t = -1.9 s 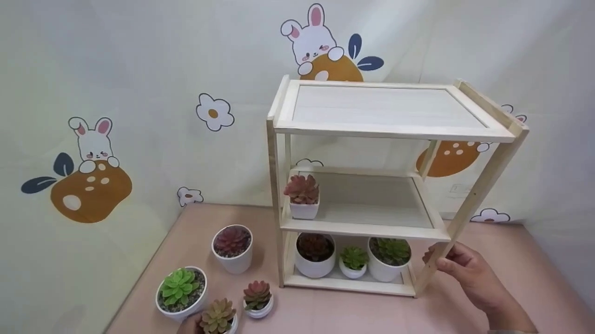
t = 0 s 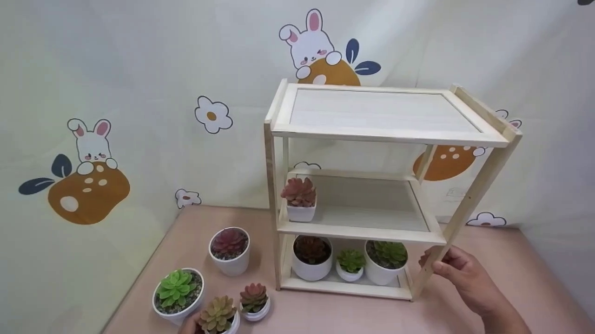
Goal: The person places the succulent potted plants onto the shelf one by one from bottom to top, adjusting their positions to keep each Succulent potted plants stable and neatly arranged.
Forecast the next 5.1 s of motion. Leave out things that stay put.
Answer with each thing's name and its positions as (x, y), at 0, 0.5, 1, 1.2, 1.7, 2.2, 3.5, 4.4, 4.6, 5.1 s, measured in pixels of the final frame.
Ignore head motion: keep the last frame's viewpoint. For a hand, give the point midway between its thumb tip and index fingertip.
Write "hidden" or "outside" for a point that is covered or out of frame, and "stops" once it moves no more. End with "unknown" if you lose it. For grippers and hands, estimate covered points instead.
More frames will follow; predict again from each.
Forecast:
yellowish succulent in small ribbed white pot: hidden hidden (235, 303) (245, 297) (268, 283) (287, 271) (344, 232) (354, 221) (354, 219) (355, 211)

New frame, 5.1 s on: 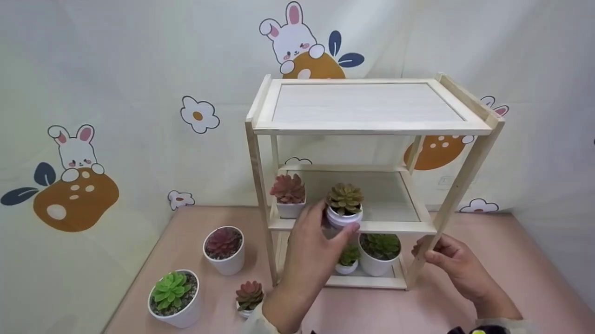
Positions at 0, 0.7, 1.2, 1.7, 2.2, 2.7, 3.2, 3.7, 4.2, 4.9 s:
left hand: (340, 216) (336, 214) (337, 218) (334, 222) (323, 231) (305, 239) (282, 246) (255, 256) (242, 276) (244, 292)

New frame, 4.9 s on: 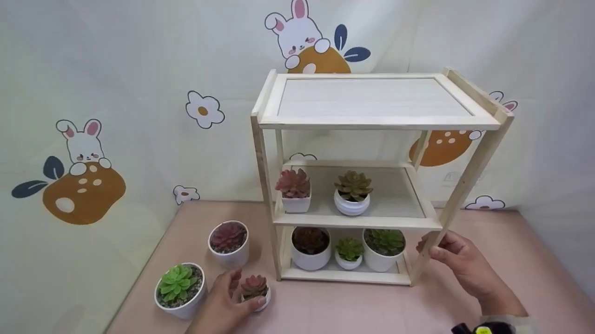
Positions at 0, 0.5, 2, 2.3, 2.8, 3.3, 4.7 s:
red-green succulent in small ribbed white pot: (255, 292) (253, 293) (254, 293) (255, 290) (259, 284) (263, 282) (338, 268)
left hand: (249, 285) (255, 294) (259, 297) (259, 294) (262, 286) (266, 284) (331, 265)

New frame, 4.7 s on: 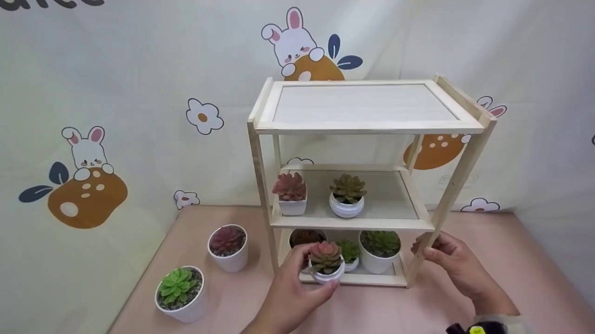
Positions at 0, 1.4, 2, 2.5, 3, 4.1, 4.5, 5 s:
red-green succulent in small ribbed white pot: (326, 263) (397, 224) (401, 216) (403, 213) (404, 206) (402, 198) stops
left hand: (327, 266) (397, 227) (402, 221) (399, 217) (399, 210) (391, 208) (390, 215) (370, 225)

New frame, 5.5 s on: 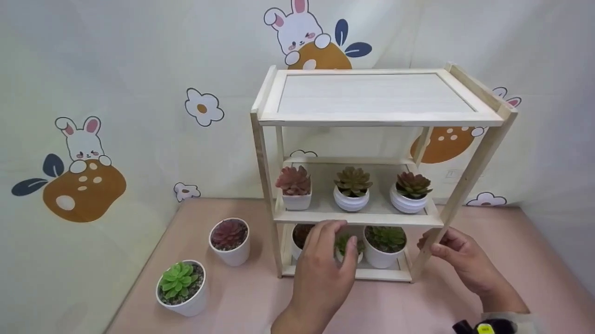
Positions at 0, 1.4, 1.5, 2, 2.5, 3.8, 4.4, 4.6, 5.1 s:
bright green succulent in tall white pot: (182, 287) (182, 287) (182, 287) (182, 287) (181, 286) (182, 285) (181, 283) (182, 281) (190, 275)
left hand: (348, 234) (258, 256) (247, 257) (191, 259) (172, 280) (181, 295) (180, 289) (181, 286) (189, 278)

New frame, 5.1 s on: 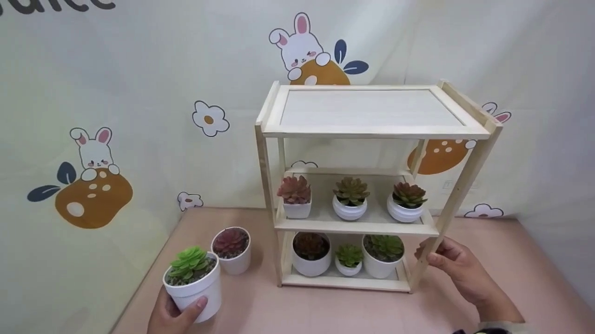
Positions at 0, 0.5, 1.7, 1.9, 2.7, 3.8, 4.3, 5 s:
bright green succulent in tall white pot: (193, 280) (205, 275) (259, 199) (264, 183) (294, 112) (315, 79) (313, 76) (317, 71)
left hand: (190, 286) (203, 280) (258, 207) (264, 193) (295, 128) (314, 102) (314, 97) (312, 95)

